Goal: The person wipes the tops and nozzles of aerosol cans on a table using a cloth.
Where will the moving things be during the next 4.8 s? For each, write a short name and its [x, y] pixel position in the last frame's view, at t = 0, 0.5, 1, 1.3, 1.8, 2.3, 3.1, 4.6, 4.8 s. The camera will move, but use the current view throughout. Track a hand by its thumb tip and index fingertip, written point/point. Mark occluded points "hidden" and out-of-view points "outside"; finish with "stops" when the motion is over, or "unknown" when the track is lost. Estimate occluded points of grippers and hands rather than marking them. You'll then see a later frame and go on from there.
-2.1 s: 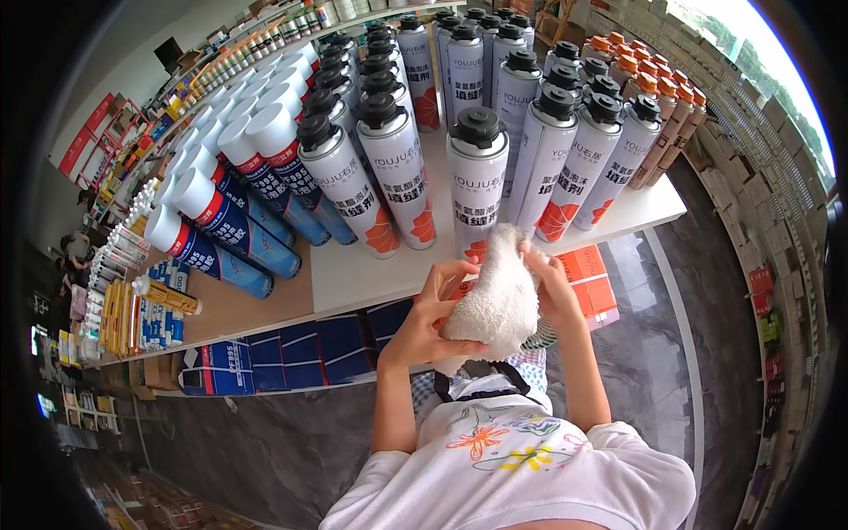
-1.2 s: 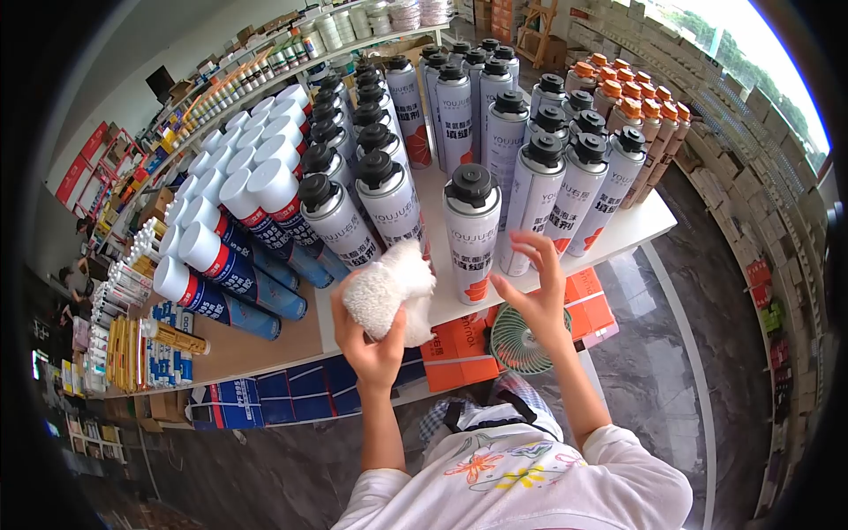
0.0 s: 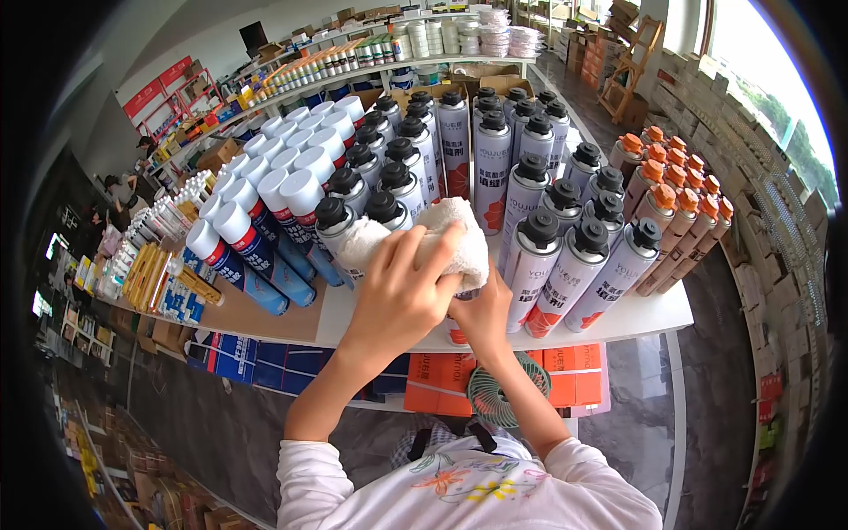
white cloth: [444, 241] [435, 257] [427, 257] [459, 247] [427, 257] [452, 225] [451, 229] [450, 247] [417, 256]
left hand: [443, 278]/[437, 272] [434, 294]/[439, 280] [417, 270]/[429, 245] [435, 280]/[454, 261] [424, 266]/[432, 243] [435, 251]/[443, 229] [432, 261]/[443, 238] [421, 275]/[436, 272] [398, 276]/[414, 257]

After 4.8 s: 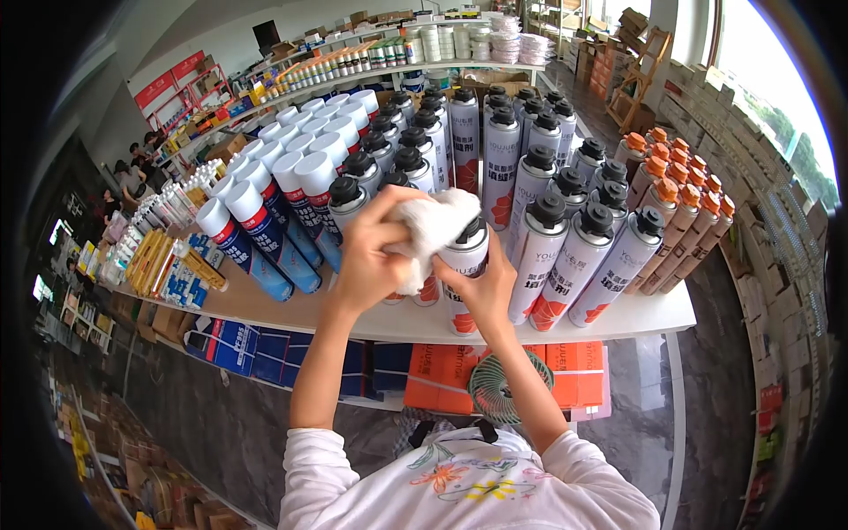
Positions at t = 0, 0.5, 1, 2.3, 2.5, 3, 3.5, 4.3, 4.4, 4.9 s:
white cloth: [429, 228] [429, 233] [423, 219] [437, 229] [436, 226] [454, 267] [387, 284] [422, 240] [424, 244] [408, 244]
left hand: [410, 246]/[426, 228] [426, 260]/[432, 241] [413, 237]/[421, 217] [428, 260]/[435, 238] [428, 256]/[437, 236] [446, 291]/[450, 274] [379, 293]/[377, 265] [426, 273]/[428, 257] [425, 279]/[433, 265] [409, 244]/[409, 229]
right hand: [434, 264]/[476, 221] [435, 259]/[478, 220] [432, 257]/[473, 217] [438, 255]/[487, 218] [438, 255]/[487, 220] [449, 255]/[491, 218] [438, 264]/[488, 212] [429, 262]/[478, 235] [432, 262]/[480, 234] [427, 254]/[476, 234]

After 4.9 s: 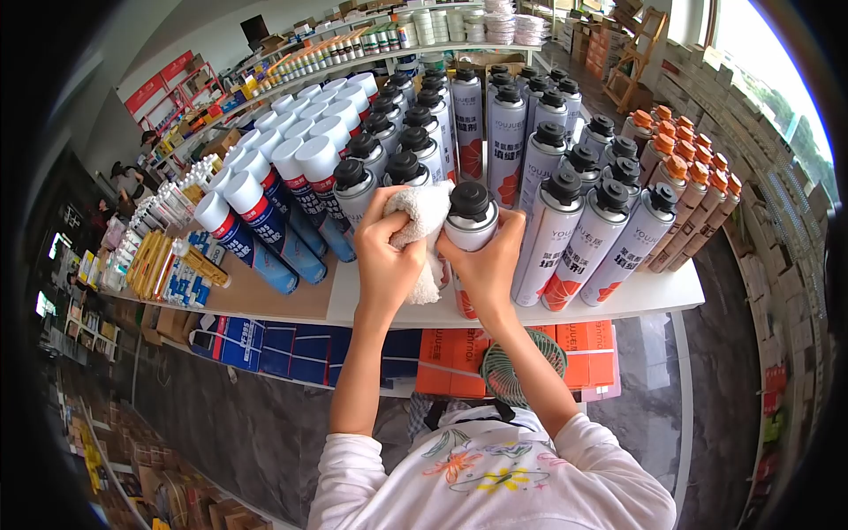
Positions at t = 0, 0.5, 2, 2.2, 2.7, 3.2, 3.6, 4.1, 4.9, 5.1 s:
white cloth: [421, 225] [435, 219] [423, 242] [415, 249] [422, 221] [421, 241] [417, 255] [409, 256] [420, 290] [422, 293]
left hand: [422, 225]/[421, 210] [444, 248]/[438, 241] [443, 245]/[428, 229] [426, 238]/[416, 224] [427, 237]/[426, 215] [425, 234]/[415, 211] [422, 247]/[410, 239] [409, 257]/[399, 237] [419, 299]/[392, 262] [459, 325]/[418, 249]
right hand: [440, 236]/[489, 214] [441, 237]/[492, 216] [441, 239]/[492, 212] [439, 240]/[494, 205] [443, 248]/[492, 205] [439, 243]/[493, 202] [441, 243]/[494, 204] [448, 247]/[499, 201] [431, 289]/[444, 251] [430, 295]/[442, 257]

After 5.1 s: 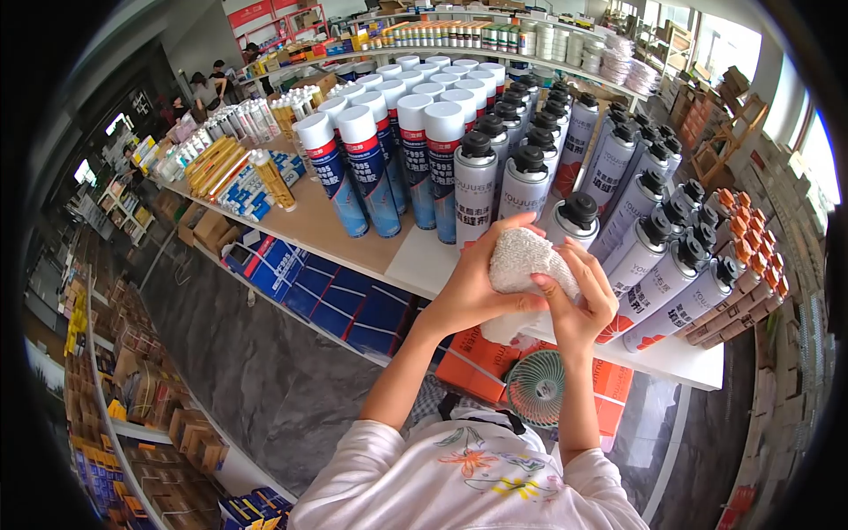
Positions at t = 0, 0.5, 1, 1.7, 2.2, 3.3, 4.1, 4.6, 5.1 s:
white cloth: [525, 272] [506, 251] [531, 221] [542, 222] [545, 242] [544, 235] [549, 231] [552, 222] [513, 199]
left hand: [549, 311]/[534, 232] [519, 238]/[498, 215] [549, 224]/[540, 194] [546, 231]/[555, 208] [551, 239]/[549, 230] [555, 238]/[552, 226] [552, 241]/[558, 224] [559, 223]/[561, 202] [552, 242]/[562, 238]
right hand: [528, 277]/[553, 247] [590, 265]/[616, 243] [542, 243]/[587, 213] [543, 242]/[590, 214] [545, 243]/[591, 216] [547, 241]/[595, 239] stops

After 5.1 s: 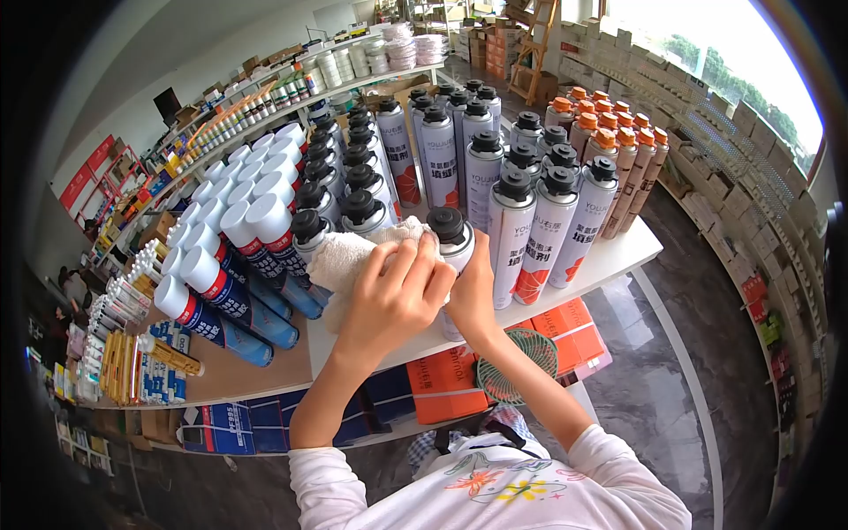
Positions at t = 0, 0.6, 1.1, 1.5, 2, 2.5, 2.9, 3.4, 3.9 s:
white cloth: [364, 260] [405, 263] [420, 289] [425, 281] [386, 304] [403, 277] [401, 283] [392, 285] [380, 300]
white aerosol can with black nozzle: [453, 261] [452, 264] [450, 263] [452, 259] [450, 275] [435, 268] stops
left hand: [425, 271]/[431, 264] [420, 275]/[422, 254] [426, 282]/[420, 280] [430, 289]/[436, 260] [400, 281]/[380, 278] [407, 262]/[394, 255] [410, 276]/[403, 270] [405, 275]/[395, 271] [388, 271]/[372, 259]
right hand: [419, 267]/[456, 232] [420, 268]/[459, 230] [420, 268]/[459, 230] [419, 265]/[459, 230] [432, 298]/[455, 226] [408, 279]/[449, 242] [410, 281]/[451, 252] [406, 279]/[452, 251] [413, 280]/[450, 251]

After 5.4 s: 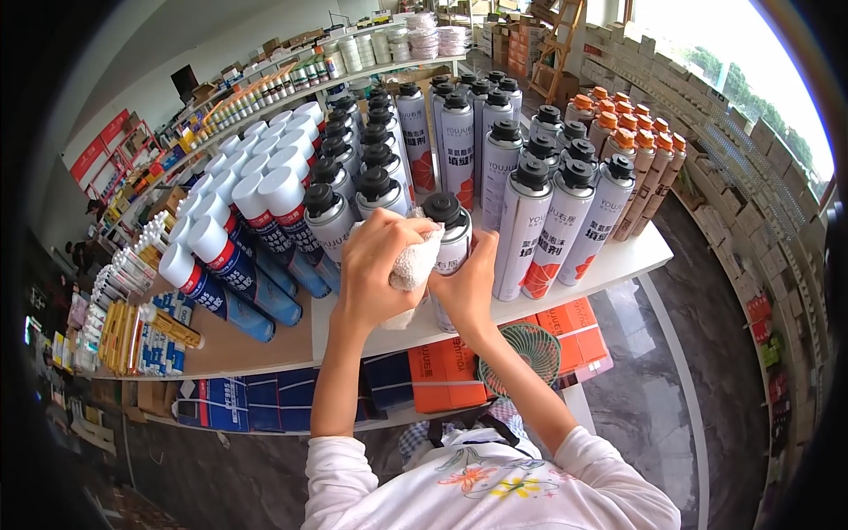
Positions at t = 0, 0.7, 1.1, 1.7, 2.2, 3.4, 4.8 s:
white cloth: [412, 262] [403, 267] [388, 284] [406, 264] [402, 261] [387, 269] [375, 274]
left hand: [424, 253]/[417, 243] [421, 247]/[409, 237] [389, 259]/[375, 245] [411, 249]/[404, 239] [403, 246]/[400, 239] [400, 248]/[395, 228] [381, 247]/[373, 237]
right hand: [418, 262]/[465, 232] [421, 263]/[464, 232] [430, 270]/[467, 214] [407, 266]/[451, 241] [402, 263]/[449, 242] [412, 263]/[452, 242] [410, 260]/[452, 236]

